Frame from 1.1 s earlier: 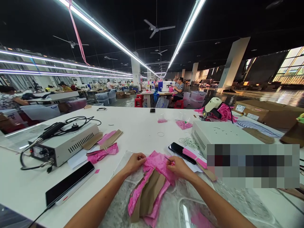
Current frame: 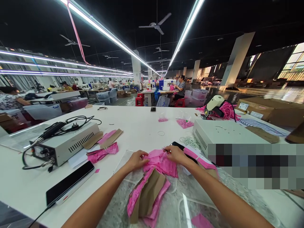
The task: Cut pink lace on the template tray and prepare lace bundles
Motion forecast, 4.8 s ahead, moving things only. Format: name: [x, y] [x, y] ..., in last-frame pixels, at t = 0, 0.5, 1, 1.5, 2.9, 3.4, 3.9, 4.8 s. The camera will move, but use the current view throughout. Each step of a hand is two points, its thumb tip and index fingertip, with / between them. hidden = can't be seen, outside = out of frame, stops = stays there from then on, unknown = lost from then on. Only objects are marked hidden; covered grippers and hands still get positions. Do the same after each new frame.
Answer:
thread snips: [166, 150] [169, 148] [163, 148] [172, 167] hidden hidden outside [158, 175]
wide pink lace stack: [135, 194] [135, 194] [135, 194] [139, 192] hidden hidden [144, 208] [150, 207]
narrow brown paper strip: [147, 193] [147, 193] [147, 193] [149, 194] outside hidden hidden hidden
left hand: [148, 160]/[148, 156] [145, 160]/[147, 162] [143, 160]/[147, 160] [144, 174]/[145, 169] outside unknown
right hand: [165, 155]/[165, 153] [166, 152]/[169, 153] [163, 150]/[163, 152] [168, 169]/[166, 166] unknown

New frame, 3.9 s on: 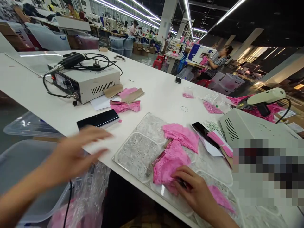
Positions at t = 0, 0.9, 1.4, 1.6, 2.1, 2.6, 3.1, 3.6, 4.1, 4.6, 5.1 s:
thread snips: [182, 184] [184, 143] [238, 153] [265, 168] [302, 175] outside outside outside outside [298, 222] [266, 188]
wide pink lace stack: [170, 165] [170, 164] [196, 156] [212, 168] [250, 163] [267, 192] [286, 190] [278, 190] [233, 201] [244, 205] [242, 207]
right hand: [175, 181]/[171, 179] [182, 147]/[183, 149] [227, 156]/[228, 158] [247, 168]/[245, 167] [281, 174]/[263, 163] outside/[293, 193] [274, 189]/[256, 166] [291, 206]/[278, 197] outside/[252, 212] [279, 213]/[265, 199] [261, 189]/[255, 187]

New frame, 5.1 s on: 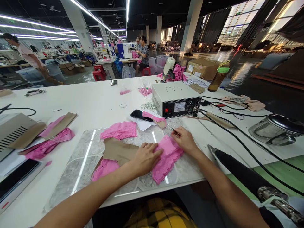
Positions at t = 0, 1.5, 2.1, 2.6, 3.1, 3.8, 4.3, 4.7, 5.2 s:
thread snips: [176, 132] [197, 166] [185, 178] [182, 175] [180, 169] [181, 166] [179, 160] [182, 174] [177, 175]
left hand: [160, 157]/[163, 151] [166, 174]/[166, 173] [168, 173]/[172, 177] [169, 178]/[168, 174] [165, 165]/[165, 171] [168, 167]/[161, 171] [168, 163]/[163, 168] [169, 162]/[164, 168] [169, 162]/[168, 168]
right hand: [174, 135]/[173, 136] [184, 168]/[187, 176] [170, 177]/[171, 183] [174, 176]/[174, 180] [172, 170]/[176, 176] [172, 166]/[174, 171] [169, 162]/[174, 166] [182, 164]/[174, 173] [172, 166]/[166, 173]

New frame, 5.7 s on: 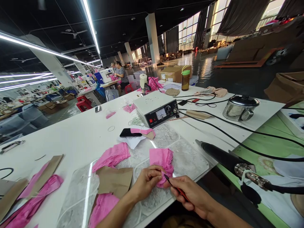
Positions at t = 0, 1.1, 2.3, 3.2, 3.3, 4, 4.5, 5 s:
thread snips: [174, 186] [186, 165] [175, 164] [174, 164] [174, 163] [176, 155] [170, 170] [169, 170]
wide pink lace stack: [161, 165] [165, 171] [167, 172] [166, 172] [166, 170] [166, 171] [161, 170] [161, 170]
left hand: [164, 176]/[165, 185] [173, 203]/[175, 189] [171, 174]/[165, 169] [161, 168]/[160, 175] [161, 168]/[158, 174] [164, 168]/[164, 173] stops
right hand: [168, 179]/[165, 187] [178, 168]/[181, 174] [169, 169]/[176, 173] [171, 167]/[172, 170] [170, 165]/[172, 169] [172, 156]/[171, 160] [169, 171]/[169, 179] [168, 173]/[168, 180]

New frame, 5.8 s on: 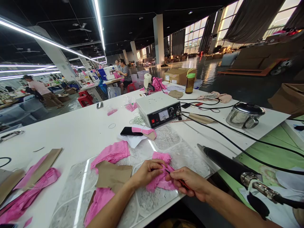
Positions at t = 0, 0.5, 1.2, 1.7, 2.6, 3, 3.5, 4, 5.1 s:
thread snips: [175, 177] [175, 177] [179, 167] [178, 170] [179, 159] [172, 175] [172, 174] [172, 175] [179, 166]
wide pink lace stack: [161, 172] [161, 172] [167, 174] [170, 175] [168, 175] [164, 174] [163, 174] [163, 174] [175, 175]
left hand: [165, 171]/[166, 176] [166, 171]/[167, 176] [165, 173]/[167, 178] [170, 173]/[169, 172] [167, 170]/[167, 175] [168, 171]/[167, 176] [168, 170]/[168, 175] [169, 171]/[170, 176] [176, 178]/[175, 176]
right hand: [170, 176]/[167, 181] [170, 176]/[167, 181] [175, 165]/[175, 172] [173, 173]/[174, 177] [176, 160]/[176, 167] [171, 174]/[169, 185] [171, 173]/[169, 183] [171, 173]/[169, 182] [180, 167]/[170, 167]

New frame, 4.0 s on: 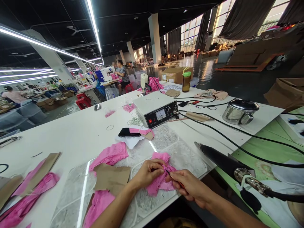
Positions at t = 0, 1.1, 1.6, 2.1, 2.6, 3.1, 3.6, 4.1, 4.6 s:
thread snips: [170, 174] [176, 165] [168, 162] [151, 156] [109, 140] [123, 167] [124, 166] [119, 167] [96, 189]
wide pink lace stack: [161, 174] [173, 175] [170, 176] [151, 170] [98, 146] [105, 165] stops
small pink lace stack: [99, 205] [99, 205] [99, 205] [99, 205] [99, 205] [99, 205] [105, 213] outside outside
wide brown paper pattern: [112, 178] [112, 178] [112, 178] [112, 178] [112, 178] [114, 187] [118, 174] [115, 177] [97, 199]
left hand: [166, 171]/[168, 175] [174, 177]/[172, 175] [176, 177]/[163, 163] [145, 175]/[144, 168] [87, 159]/[95, 149] [90, 204]/[97, 198] [100, 213]/[94, 219] unknown
right hand: [168, 173]/[167, 182] [177, 166]/[168, 167] [168, 163]/[159, 163] [147, 160]/[147, 162] [110, 144]/[107, 144] [114, 172]/[118, 167] [119, 171]/[123, 171] [114, 175]/[120, 174] [99, 196]/[95, 192]

